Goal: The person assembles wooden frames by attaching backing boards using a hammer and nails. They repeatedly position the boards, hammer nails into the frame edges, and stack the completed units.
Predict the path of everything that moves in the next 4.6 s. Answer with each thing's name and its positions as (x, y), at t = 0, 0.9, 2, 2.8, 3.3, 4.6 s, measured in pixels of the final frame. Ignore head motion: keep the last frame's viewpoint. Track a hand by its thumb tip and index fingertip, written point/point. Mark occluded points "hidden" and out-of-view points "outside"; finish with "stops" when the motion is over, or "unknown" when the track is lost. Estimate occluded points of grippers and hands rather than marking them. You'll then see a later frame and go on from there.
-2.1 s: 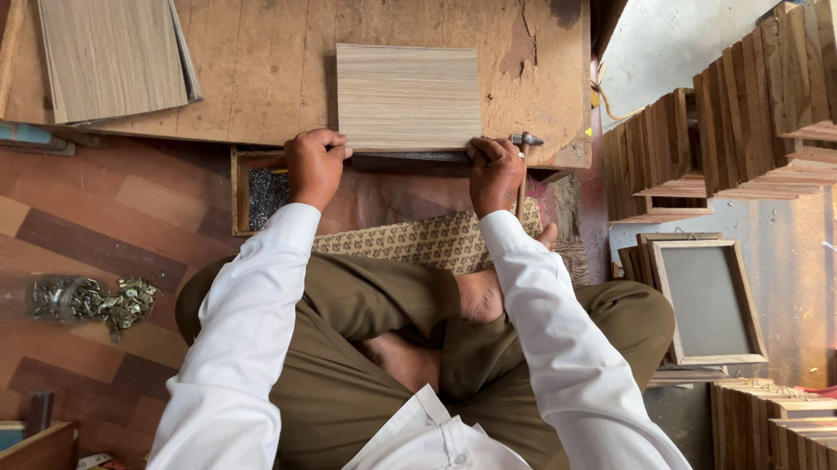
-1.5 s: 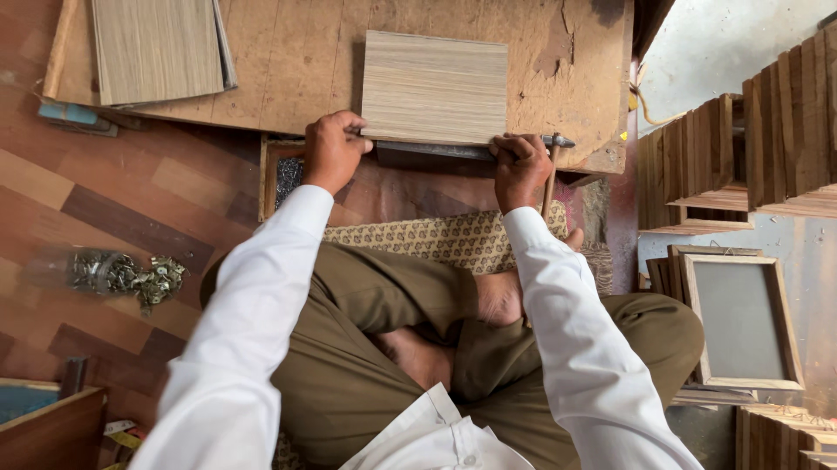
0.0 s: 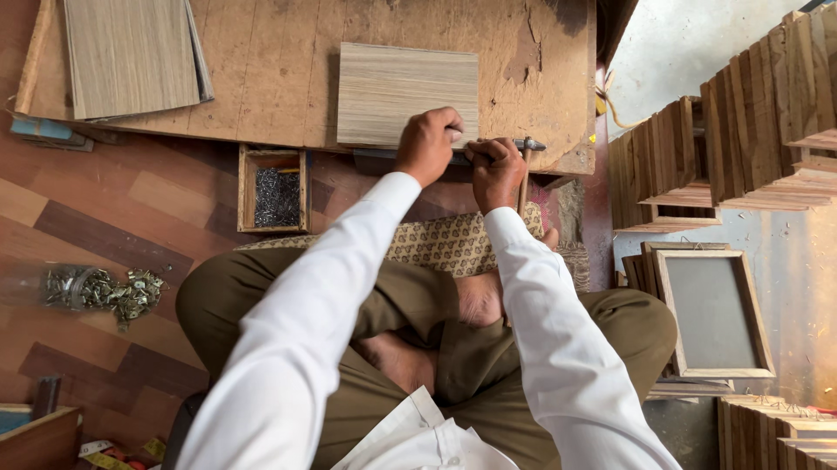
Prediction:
small hammer with wooden handle: (523, 198) (524, 226) (501, 190) (522, 186) (481, 197) (446, 193)
left hand: (455, 132)/(457, 134) (461, 145)/(463, 144) (445, 141)/(449, 139) (449, 138)/(451, 137) (348, 139)/(351, 131) (287, 194)/(288, 188)
right hand: (470, 150)/(471, 145) (520, 275)/(512, 269) (523, 255)/(530, 239) (523, 260)/(532, 246) (494, 252)/(504, 240) (469, 254)/(472, 244)

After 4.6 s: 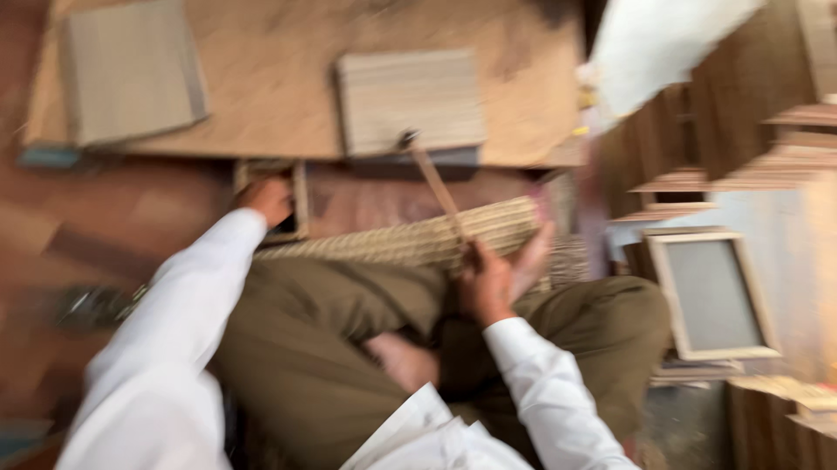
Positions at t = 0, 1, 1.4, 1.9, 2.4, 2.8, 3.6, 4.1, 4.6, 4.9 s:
wooden frame with wood-grain backing board: (411, 102) (411, 102) (411, 102) (411, 98) (413, 97) (412, 97) (412, 95) (427, 119) (445, 153) (408, 131)
small hammer with wooden handle: (441, 193) (445, 192) (439, 193) (434, 192) (419, 184) (424, 177) (418, 193) (533, 204) (525, 188) (525, 188)
left hand: (287, 204)/(288, 198) (333, 148)/(329, 146) (368, 139)/(369, 137) (378, 146)/(377, 145) (381, 145)/(379, 146) (370, 143)/(372, 139) (359, 146)/(366, 131) (384, 182)/(373, 163) (379, 172)/(374, 162) (392, 202)/(381, 190)
right hand: (467, 252)/(470, 242) (465, 252)/(468, 237) (466, 242)/(474, 233) (463, 246)/(471, 236) (459, 247)/(464, 232) (462, 246)/(465, 228) (501, 225)/(481, 216) (520, 245)/(534, 237) (440, 229)/(460, 210) (469, 173)/(481, 156)

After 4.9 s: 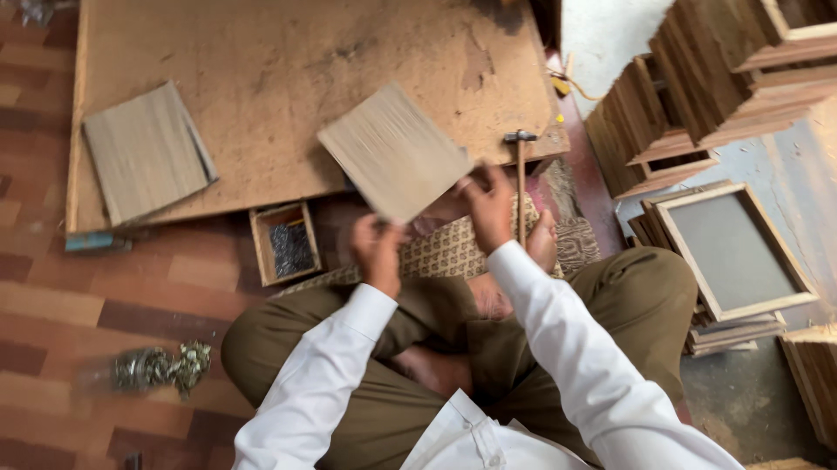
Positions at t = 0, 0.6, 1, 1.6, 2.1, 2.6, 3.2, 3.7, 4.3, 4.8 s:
wooden frame with wood-grain backing board: (395, 153) (398, 145) (393, 132) stops
left hand: (396, 221)/(384, 212) (342, 178)/(338, 174) (350, 178)/(344, 178) (347, 171)/(344, 171) (299, 244)/(300, 240) (299, 253)/(306, 250) (307, 224)/(308, 221) (435, 151)/(437, 153) (439, 158)/(439, 158) (444, 161)/(443, 160)
right hand: (462, 179)/(469, 161) (465, 186)/(471, 175) (468, 153)/(472, 145) (467, 150)/(471, 140) (463, 157)/(467, 146) (463, 156)/(468, 148) (461, 156)/(468, 149) (462, 157)/(469, 150) (521, 246)/(534, 214) (526, 255)/(524, 250)

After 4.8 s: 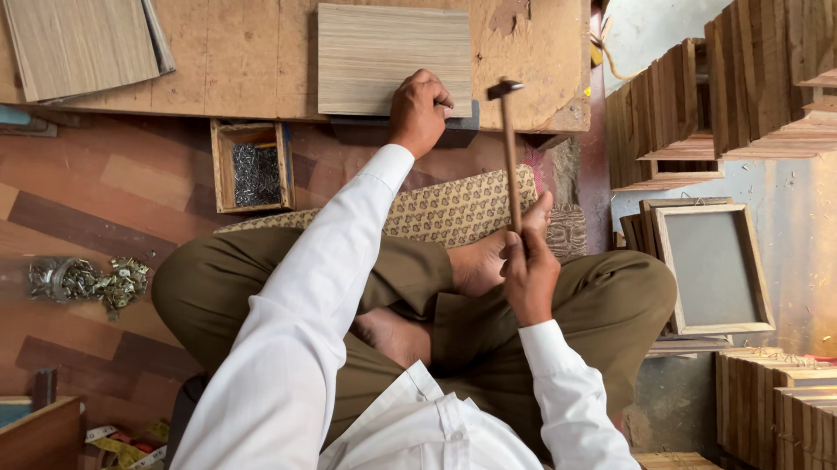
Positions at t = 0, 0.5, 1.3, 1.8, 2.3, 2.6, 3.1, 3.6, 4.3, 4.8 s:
wooden frame with wood-grain backing board: (394, 60) (395, 58) (395, 61) (394, 57) (420, 55) stops
small hammer with wooden handle: (511, 170) (495, 156) (532, 151) (488, 170) (450, 159) stops
left hand: (447, 110)/(447, 109) (443, 105)/(444, 104) (429, 99)/(442, 83) (427, 107)/(433, 83) (374, 114)/(368, 104) (305, 137)/(303, 130) (264, 180)/(274, 177) (265, 172)/(267, 173) (272, 171)/(275, 166) (263, 177)/(271, 174)
right hand: (512, 235)/(510, 228) (511, 231)/(517, 213) (521, 227)/(527, 207) (503, 223)/(509, 213) (473, 215)/(479, 203) (470, 213)/(476, 201) (469, 213)/(478, 199) (468, 214)/(476, 199) stops

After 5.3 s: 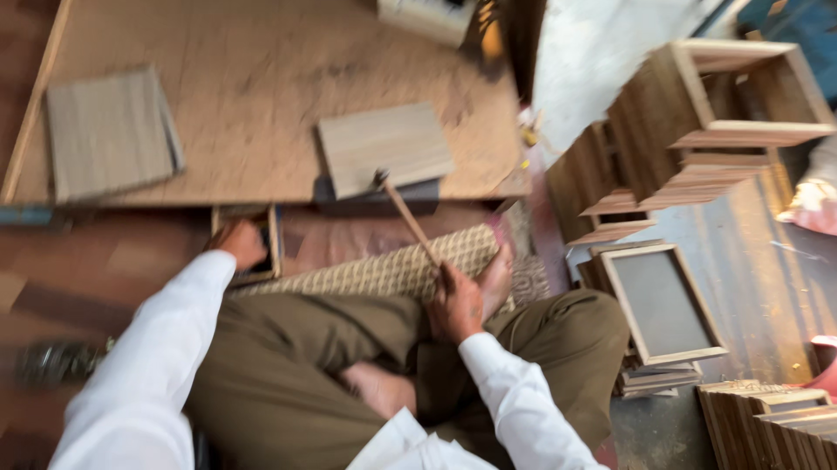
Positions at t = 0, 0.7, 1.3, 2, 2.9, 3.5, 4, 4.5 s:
small hammer with wooden handle: (413, 226) (413, 225) (415, 226) (414, 228) (405, 215) (396, 222) (393, 225) (487, 206)
left hand: (262, 249)/(258, 247) (254, 243)/(254, 250) (347, 180)/(349, 183) (359, 191)/(357, 188) (349, 191)/(353, 182) (346, 192)/(350, 173) (343, 189)/(348, 169) (344, 164)/(341, 166)
right hand: (436, 274)/(441, 262) (437, 270)/(443, 259) (438, 270)/(444, 259) (438, 273)/(446, 262) (437, 268)/(445, 255) (438, 266)/(445, 252) (442, 263)/(451, 250) (494, 247)/(482, 250)

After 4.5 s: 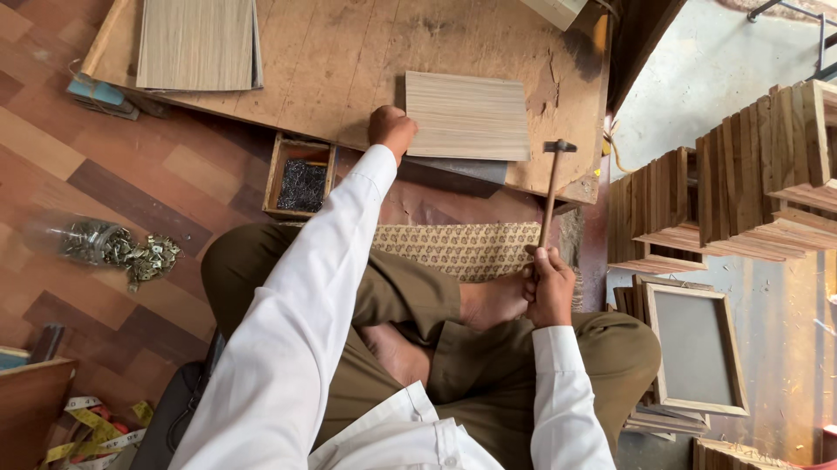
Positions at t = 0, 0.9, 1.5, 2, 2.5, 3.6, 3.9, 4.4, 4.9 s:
wooden frame with wood-grain backing board: (466, 116) (434, 104) (439, 107) (439, 107) (439, 107) (433, 123) (438, 127) stops
small hammer with wooden handle: (549, 206) (541, 211) (525, 220) stops
small metal hanger clip: hidden hidden hidden hidden (217, 143) (451, 191) stops
left hand: (413, 125)/(409, 127) (439, 156)/(440, 160) (179, 247)/(171, 237) (189, 233)/(190, 230) (223, 150)/(224, 154) (424, 187)/(423, 179) (434, 189)/(434, 187) stops
right hand: (541, 249)/(527, 248) (539, 247)/(523, 249) (526, 255)/(532, 241) (462, 267)/(466, 259) (460, 256)/(466, 250) (456, 192)/(451, 194) (451, 194)/(447, 195) stops

